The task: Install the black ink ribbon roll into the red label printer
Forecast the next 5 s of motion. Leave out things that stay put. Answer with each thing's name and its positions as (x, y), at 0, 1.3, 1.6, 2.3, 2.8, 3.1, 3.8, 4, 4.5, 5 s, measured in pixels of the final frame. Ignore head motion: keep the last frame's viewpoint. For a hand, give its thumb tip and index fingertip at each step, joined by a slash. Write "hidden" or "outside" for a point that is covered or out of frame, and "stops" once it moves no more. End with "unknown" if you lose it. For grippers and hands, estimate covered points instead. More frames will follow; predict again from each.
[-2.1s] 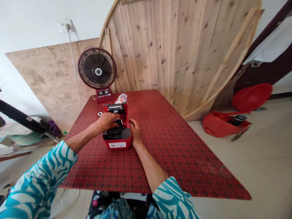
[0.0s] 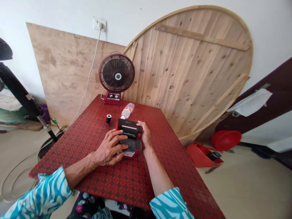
red label printer with black lid: (129, 138) (128, 138) (128, 138) (127, 138) (127, 139) (127, 138) (126, 139) (125, 138) (123, 139) (123, 139)
left hand: (122, 152)/(128, 148) (116, 135)/(117, 125) (117, 136)/(118, 126) (117, 135)/(118, 126) (117, 137)/(118, 126) (117, 137)/(118, 126) (119, 132)/(120, 123) (127, 128)/(130, 127) (126, 131)/(129, 133) (127, 133)/(128, 136)

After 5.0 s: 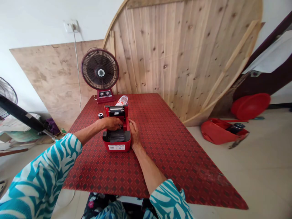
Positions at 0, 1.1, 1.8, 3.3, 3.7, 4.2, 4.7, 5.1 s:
black ink ribbon roll: (117, 129) (88, 109) (98, 115) stops
black ink ribbon roll: (101, 117) (101, 117) (101, 117) (117, 125) stops
left hand: (119, 128)/(121, 131) (89, 106)/(87, 104) (96, 112)/(97, 108) (115, 126)/(114, 123) (115, 127)/(114, 125) (114, 130)/(118, 125) (113, 128)/(116, 122) (113, 127)/(117, 122)

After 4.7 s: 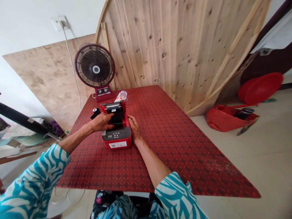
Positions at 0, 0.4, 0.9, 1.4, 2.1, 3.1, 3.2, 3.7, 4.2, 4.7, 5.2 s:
black ink ribbon roll: (116, 123) (116, 122) (114, 124) (103, 118) (103, 120) (117, 124) (116, 125) (116, 127) (116, 125) (116, 127) (115, 128)
left hand: (112, 126)/(115, 119) (112, 125)/(116, 120) (111, 127)/(114, 119) (98, 117)/(102, 108) (102, 117)/(105, 109) (120, 127)/(121, 124) (120, 127)/(121, 123) (111, 129)/(115, 128) (119, 132)/(124, 130) (120, 131)/(123, 128) (118, 130)/(121, 130)

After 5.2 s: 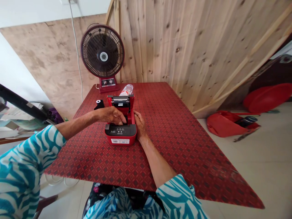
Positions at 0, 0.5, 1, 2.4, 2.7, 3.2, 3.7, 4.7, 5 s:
black ink ribbon roll: (121, 122) (121, 121) (121, 120) (116, 107) (122, 117) (121, 121) stops
left hand: (123, 125)/(126, 124) (116, 123)/(121, 125) (121, 120)/(125, 119) (111, 104)/(120, 97) (122, 119)/(128, 116) (118, 122)/(124, 119) (120, 122)/(125, 121) (119, 135)/(122, 134) (119, 139)/(123, 137)

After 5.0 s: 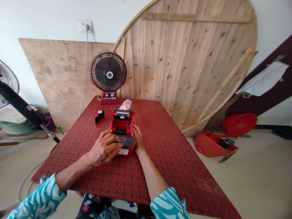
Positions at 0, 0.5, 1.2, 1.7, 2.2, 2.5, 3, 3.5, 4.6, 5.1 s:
black ink ribbon roll: (121, 132) (121, 132) hidden hidden hidden hidden hidden hidden (124, 131) (127, 129)
left hand: (121, 149)/(124, 147) (119, 149)/(124, 147) (112, 143)/(117, 134) (108, 137)/(113, 132) (120, 140)/(123, 138) (119, 140)/(121, 139) (107, 132)/(107, 125) (110, 137)/(113, 127) (123, 132)/(126, 132) (120, 131)/(126, 128)
right hand: (133, 128)/(130, 125) (137, 116)/(134, 114) (132, 128)/(133, 123) (134, 129)/(133, 123) (135, 129)/(131, 126) (134, 129)/(131, 126) (134, 129)/(132, 126) (135, 129)/(132, 126) stops

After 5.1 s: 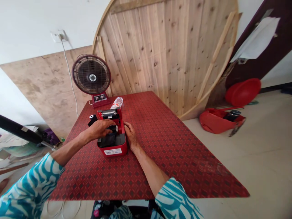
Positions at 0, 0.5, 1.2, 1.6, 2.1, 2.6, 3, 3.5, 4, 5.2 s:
black ink ribbon roll: (93, 119) (93, 119) (93, 119) (93, 120) (88, 120) (113, 128) (114, 129) (113, 132) (113, 133) (110, 135)
black ink ribbon roll: (113, 129) (82, 132) (84, 130) stops
left hand: (111, 132)/(117, 128) (86, 132)/(83, 128) (94, 122)/(95, 117) (92, 122)/(94, 118) (88, 120)/(91, 119) (114, 132)/(117, 129) (113, 133)/(117, 131) (115, 132)/(116, 133) (112, 138)/(114, 133) (112, 149)/(115, 147)

